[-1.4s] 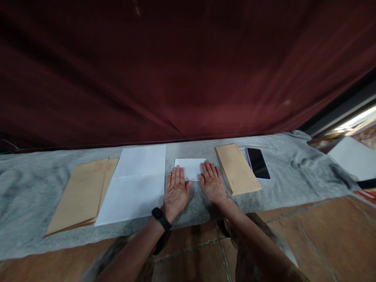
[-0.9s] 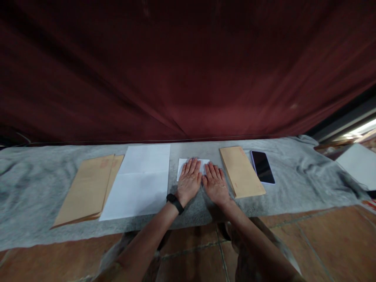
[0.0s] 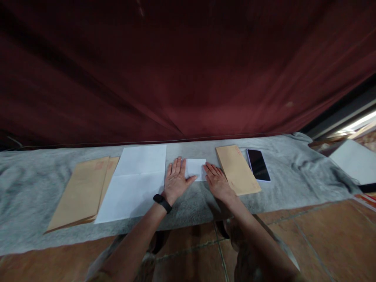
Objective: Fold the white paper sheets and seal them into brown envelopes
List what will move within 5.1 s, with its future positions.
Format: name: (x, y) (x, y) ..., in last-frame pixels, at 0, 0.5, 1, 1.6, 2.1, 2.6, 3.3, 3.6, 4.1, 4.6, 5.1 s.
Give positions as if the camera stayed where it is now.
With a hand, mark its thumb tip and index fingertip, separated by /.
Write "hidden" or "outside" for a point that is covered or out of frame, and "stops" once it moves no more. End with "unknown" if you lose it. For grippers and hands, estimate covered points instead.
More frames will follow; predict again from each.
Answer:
left hand: (195, 177)/(184, 161) (195, 177)/(185, 161) (192, 177)/(184, 162) (185, 174)/(184, 163) (172, 176)/(176, 163) (199, 194)/(195, 176) (197, 196)/(200, 180) (196, 194)/(197, 180) (190, 188)/(188, 174) (189, 185)/(193, 175) (186, 185)/(192, 177)
right hand: (207, 177)/(204, 167) (200, 175)/(197, 166) (199, 171)/(197, 161) (197, 175)/(196, 165) (197, 175)/(196, 164) (197, 175)/(196, 165) (204, 170)/(202, 162) (198, 176)/(194, 168) (199, 176)/(196, 166) (197, 178)/(196, 167) (195, 179)/(194, 168)

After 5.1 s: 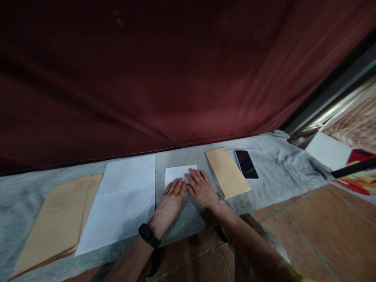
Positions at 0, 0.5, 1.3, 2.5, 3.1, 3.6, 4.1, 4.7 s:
folded white paper: (182, 177) (182, 177) (182, 171) (185, 177) (190, 180) stops
left hand: (179, 195)/(185, 185) (173, 194)/(180, 185) (177, 186)/(177, 170) (177, 185)/(176, 182) (181, 187)/(180, 184) (179, 190)/(177, 186) (180, 196)/(186, 184) (185, 193)/(184, 179)
right hand: (188, 187)/(186, 176) (187, 190)/(186, 177) (191, 181)/(185, 171) (203, 176)/(203, 173) (191, 189)/(186, 180) (187, 192)/(186, 179) (187, 193)/(186, 180) (190, 191)/(193, 176)

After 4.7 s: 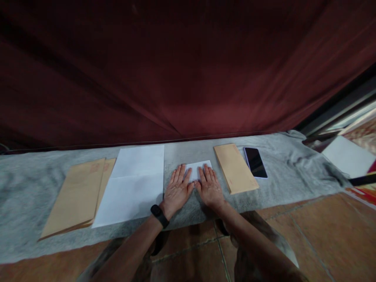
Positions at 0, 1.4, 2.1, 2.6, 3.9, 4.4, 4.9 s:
left hand: (191, 184)/(190, 170) (199, 184)/(194, 169) (195, 182)/(190, 168) (196, 183)/(190, 169) (186, 181)/(183, 168) (186, 182)/(182, 168) (195, 199)/(195, 182)
right hand: (196, 183)/(200, 169) (197, 178)/(195, 166) (198, 177)/(196, 166) (202, 175)/(201, 165) (204, 197)/(202, 180) (205, 192)/(206, 177) (197, 194)/(194, 181)

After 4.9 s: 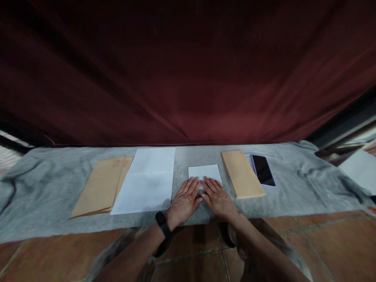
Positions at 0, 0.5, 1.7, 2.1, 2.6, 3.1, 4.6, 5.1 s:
left hand: (200, 199)/(201, 184) (197, 193)/(195, 179) (189, 175)/(189, 170) (190, 175)/(188, 180) (190, 179)/(186, 186) (190, 178)/(189, 183) (197, 188)/(194, 175) (198, 189)/(193, 176)
right hand: (203, 195)/(201, 183) (215, 179)/(217, 169) (218, 170)/(217, 170) (217, 169)/(216, 171) (217, 177)/(217, 167) (218, 176)/(218, 166) (201, 190)/(203, 176) (207, 189)/(212, 176)

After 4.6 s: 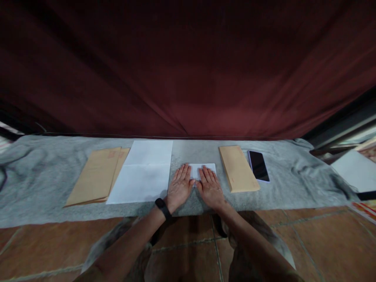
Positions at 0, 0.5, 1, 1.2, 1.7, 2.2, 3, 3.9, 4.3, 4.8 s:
brown envelope: (96, 175) (96, 175) (96, 175) (96, 175) (97, 175) (62, 150) (164, 161) (170, 165) (156, 181) (156, 182)
left hand: (193, 181)/(191, 168) (195, 182)/(190, 169) (182, 178)/(180, 165) (113, 178)/(96, 173) (88, 188)/(76, 189) (95, 172)/(89, 177) (181, 177)/(178, 177) (190, 196)/(189, 179) (174, 201)/(175, 167) (170, 200)/(172, 165)
right hand: (198, 183)/(200, 170) (203, 183)/(209, 170) (195, 182)/(195, 170) (194, 183)/(194, 172) (194, 183)/(195, 172) (194, 181)/(194, 171) (190, 171)/(189, 170) (192, 171)/(190, 168) (177, 181)/(174, 179) (180, 182)/(176, 177)

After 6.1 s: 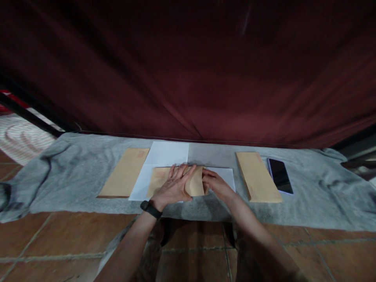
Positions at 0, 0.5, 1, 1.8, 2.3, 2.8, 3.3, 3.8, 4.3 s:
folded white paper: (219, 179) (219, 179) (219, 179) (219, 179) (217, 180) (212, 182) (223, 171) (213, 178) (212, 180)
brown envelope: (177, 182) (176, 180) (177, 181) (176, 181) (171, 181) stops
left hand: (191, 199)/(194, 166) (191, 197)/(198, 168) (190, 196)/(198, 169) (187, 194)/(191, 164) (184, 192)/(185, 161) (180, 192)/(180, 161) (181, 194)/(182, 161) (182, 194)/(183, 161) (183, 193)/(186, 162)
right hand: (201, 181)/(196, 176) (194, 178)/(191, 177) (196, 178)/(191, 177) (214, 170)/(209, 170) (221, 181)/(231, 167) (221, 182)/(223, 176) (232, 174)/(233, 171) (224, 177)/(222, 176) (224, 182)/(223, 184)

